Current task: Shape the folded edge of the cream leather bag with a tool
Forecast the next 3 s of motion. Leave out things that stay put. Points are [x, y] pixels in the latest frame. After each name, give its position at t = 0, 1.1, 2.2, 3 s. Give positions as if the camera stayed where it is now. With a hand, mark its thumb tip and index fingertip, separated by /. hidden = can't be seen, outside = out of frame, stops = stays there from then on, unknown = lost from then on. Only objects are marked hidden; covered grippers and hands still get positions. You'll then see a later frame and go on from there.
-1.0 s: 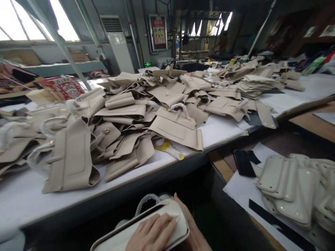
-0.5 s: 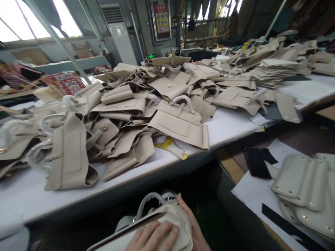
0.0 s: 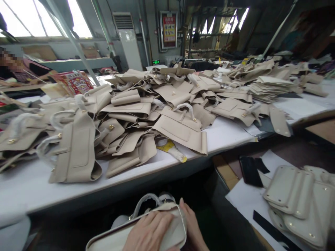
cream leather bag: [136, 230] [124, 240] [152, 239] [140, 244]
left hand: outside/[173, 219] [170, 238]/[176, 236] [171, 209]/[177, 213] [163, 212]/[173, 206]

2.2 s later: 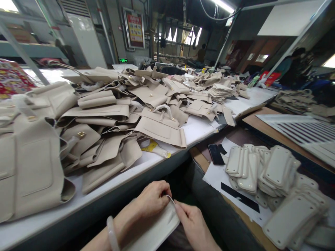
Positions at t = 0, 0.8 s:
cream leather bag: [152, 230] [142, 239]
left hand: [165, 199]/[170, 200] [158, 204]/[166, 196]
right hand: [175, 202]/[171, 213] [161, 206]/[160, 207]

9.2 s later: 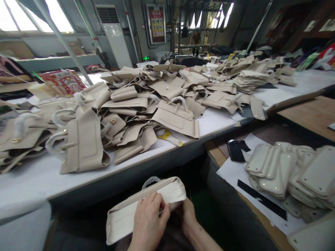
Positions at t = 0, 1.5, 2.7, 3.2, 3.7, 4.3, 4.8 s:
cream leather bag: [144, 208] [143, 205] [148, 205] [142, 208] [145, 207] [147, 207] [157, 200]
yellow scraper tool with white handle: [171, 138] [171, 138] [171, 138] [171, 138] [171, 138] [197, 173] hidden
left hand: [166, 203]/[164, 212] [139, 226]/[143, 222] [119, 240]/[129, 227] unknown

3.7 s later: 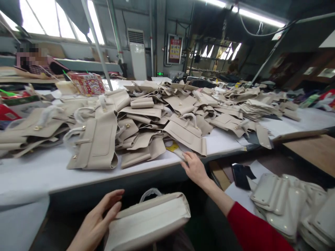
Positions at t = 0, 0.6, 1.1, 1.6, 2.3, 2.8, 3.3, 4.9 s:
cream leather bag: [148, 220] [152, 220] [162, 214] [158, 213] [160, 213] [159, 212] [158, 217] [161, 215]
yellow scraper tool with white handle: [178, 152] [202, 192] hidden hidden [195, 242] [191, 239] [179, 228] [187, 190]
left hand: [118, 203]/[121, 194] [179, 174]/[184, 178] [200, 185]/[195, 218] [195, 212]/[193, 216] [188, 218]/[198, 212] [189, 216]/[198, 207] [186, 217]/[200, 194] [179, 194]/[171, 205]
right hand: [183, 161]/[183, 156] [193, 193]/[192, 199] unknown

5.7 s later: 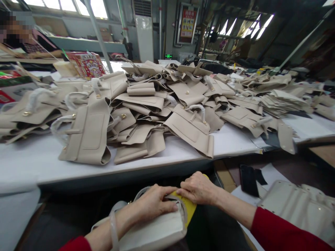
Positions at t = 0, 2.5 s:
cream leather bag: [149, 227] [124, 231]
yellow scraper tool with white handle: [189, 201] [100, 211]
left hand: [176, 208]/[181, 197] [90, 218]/[101, 215]
right hand: [178, 191]/[188, 192] [71, 229]/[99, 211]

